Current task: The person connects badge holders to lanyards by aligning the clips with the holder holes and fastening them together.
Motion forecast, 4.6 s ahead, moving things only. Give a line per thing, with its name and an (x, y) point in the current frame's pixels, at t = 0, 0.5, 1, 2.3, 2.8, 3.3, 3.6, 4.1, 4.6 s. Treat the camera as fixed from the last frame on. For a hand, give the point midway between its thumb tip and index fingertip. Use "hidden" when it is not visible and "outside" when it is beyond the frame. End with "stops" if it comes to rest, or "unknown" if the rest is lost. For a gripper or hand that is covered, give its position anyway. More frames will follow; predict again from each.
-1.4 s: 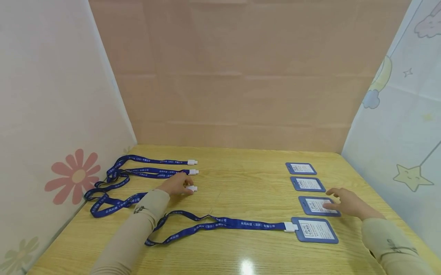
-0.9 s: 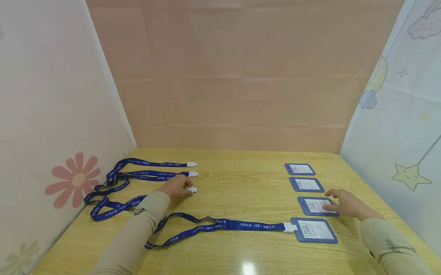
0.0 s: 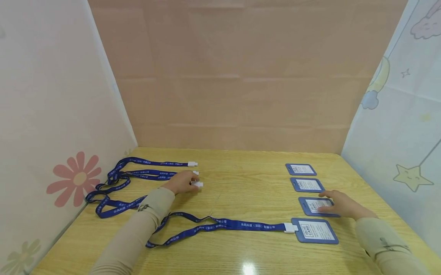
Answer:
blue lanyard with white clip: (136, 203) (138, 203) (140, 201) (147, 199) (150, 198) (153, 198) (154, 198) (157, 198) (159, 198)
blue badge holder: (320, 207) (320, 207) (318, 206) (313, 205) (311, 205) (309, 206) stops
left hand: (201, 187) (203, 188) (206, 189) (212, 191) (215, 192) (217, 192) (218, 193) (221, 193) (223, 194)
right hand: (324, 206) (322, 208) (321, 208) (316, 209) (314, 209) (312, 209) stops

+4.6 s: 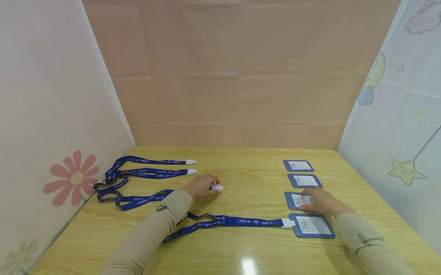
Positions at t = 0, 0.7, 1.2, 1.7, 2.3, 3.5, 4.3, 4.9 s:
blue lanyard with white clip: (158, 196) (161, 196) (162, 196) (165, 196) (167, 196) (171, 196) (173, 195) (175, 195)
left hand: (222, 191) (226, 192) (227, 193) (229, 192) (231, 192) (233, 194) (236, 197) (238, 197)

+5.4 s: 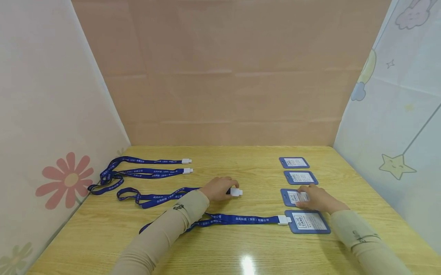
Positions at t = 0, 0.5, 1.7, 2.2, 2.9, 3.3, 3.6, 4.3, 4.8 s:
blue lanyard with white clip: (175, 195) (178, 194) (186, 196) (189, 196) (191, 195) (191, 195) (192, 195) (196, 196) (199, 196)
left hand: (239, 195) (242, 193) (250, 194) (253, 193) (254, 195) (255, 195) (255, 196) (261, 197) (264, 198)

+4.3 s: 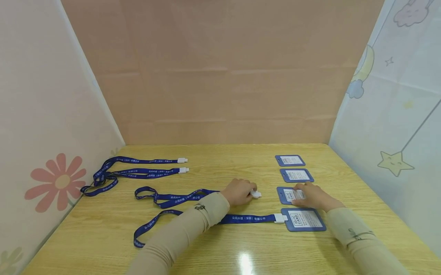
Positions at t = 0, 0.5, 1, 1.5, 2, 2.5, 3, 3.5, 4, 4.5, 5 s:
blue lanyard with white clip: (193, 196) (195, 196) (198, 195) (201, 195) (204, 195) (206, 196) (208, 196) stops
left hand: (258, 196) (261, 197) (264, 196) (267, 196) (270, 197) (271, 198) (274, 199) stops

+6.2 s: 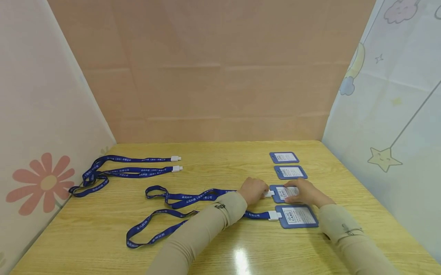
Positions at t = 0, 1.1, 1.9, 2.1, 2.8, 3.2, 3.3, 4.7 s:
left hand: (271, 197) (270, 197) (268, 197) (268, 197) (268, 197) (269, 199) (269, 199) (181, 172)
right hand: (289, 197) (287, 198) (287, 198) (286, 198) (287, 198) (288, 198) (289, 197) (300, 183)

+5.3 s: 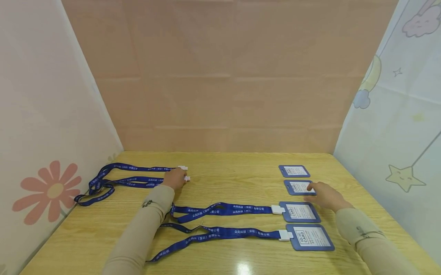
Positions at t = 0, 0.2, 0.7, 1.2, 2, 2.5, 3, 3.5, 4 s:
blue lanyard with white clip: (129, 182) (130, 182) (132, 182) (134, 183) (136, 183) (136, 184) (138, 184) (143, 186) (145, 186)
blue badge holder: (300, 188) (300, 188) (300, 188) (300, 188) (300, 188) (299, 188) (296, 189) (291, 189) (289, 190)
left hand: (188, 183) (188, 182) (190, 178) (193, 178) (194, 180) (195, 181) (197, 182) (201, 182) (204, 182)
right hand: (312, 198) (312, 198) (309, 194) (306, 190) (305, 189) (304, 190) (300, 192) (295, 192) (292, 192)

